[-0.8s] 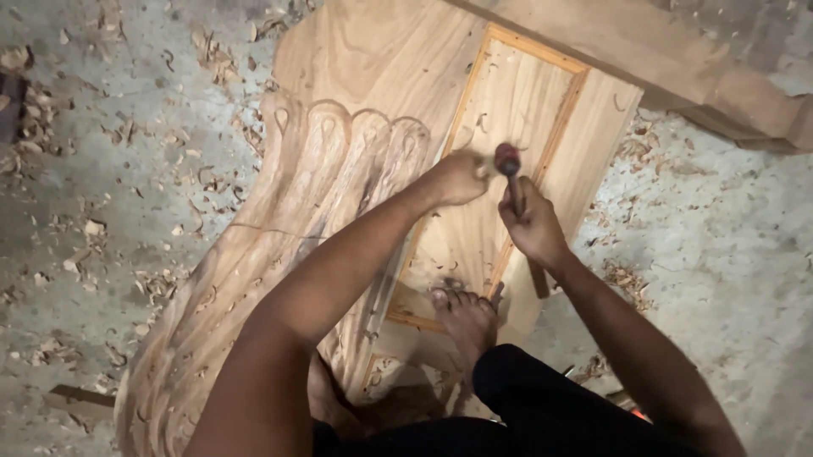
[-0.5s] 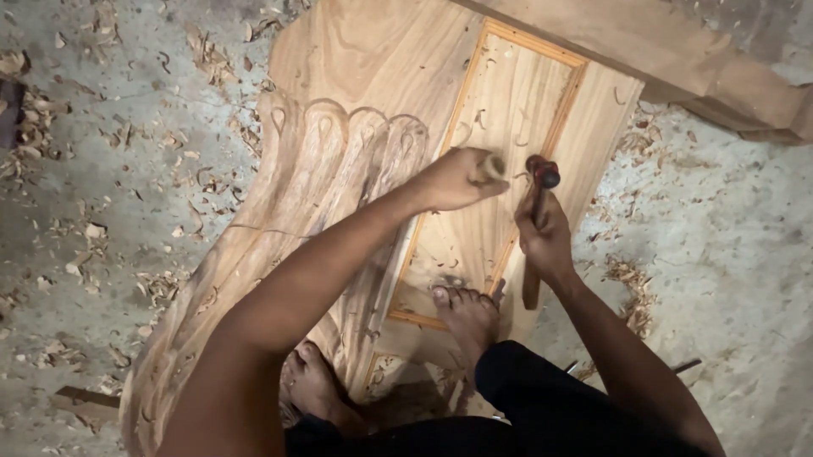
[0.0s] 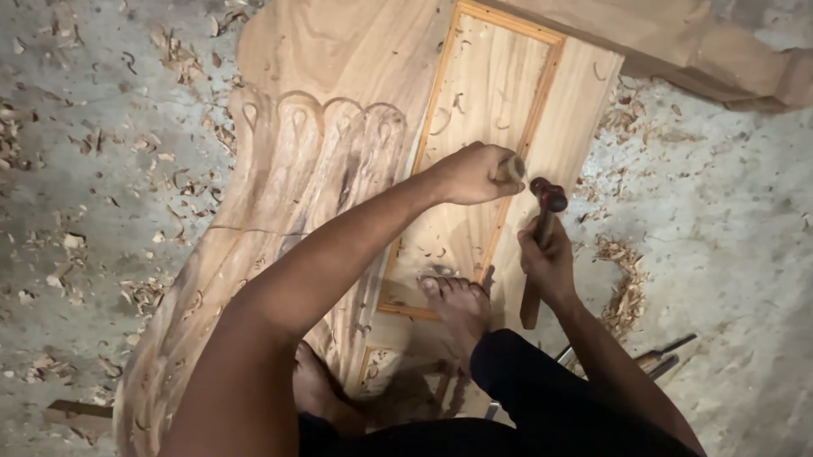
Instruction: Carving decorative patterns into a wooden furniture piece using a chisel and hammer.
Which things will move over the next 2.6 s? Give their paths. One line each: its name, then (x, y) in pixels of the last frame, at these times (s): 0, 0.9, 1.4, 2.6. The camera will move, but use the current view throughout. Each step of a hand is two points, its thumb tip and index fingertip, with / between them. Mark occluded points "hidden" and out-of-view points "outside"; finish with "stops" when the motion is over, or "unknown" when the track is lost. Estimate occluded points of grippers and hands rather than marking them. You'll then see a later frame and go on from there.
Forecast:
wooden-handled chisel: (511, 169) (509, 159) (487, 144) (488, 165)
red-headed hammer with wooden handle: (542, 228) (544, 192) (553, 158) (541, 185)
left hand: (520, 189)/(514, 176) (503, 172)/(508, 164) (485, 156)/(491, 147) (482, 179)/(490, 167)
right hand: (522, 233)/(529, 231) (531, 188)/(539, 193) (527, 162)/(541, 154) (515, 192)/(522, 187)

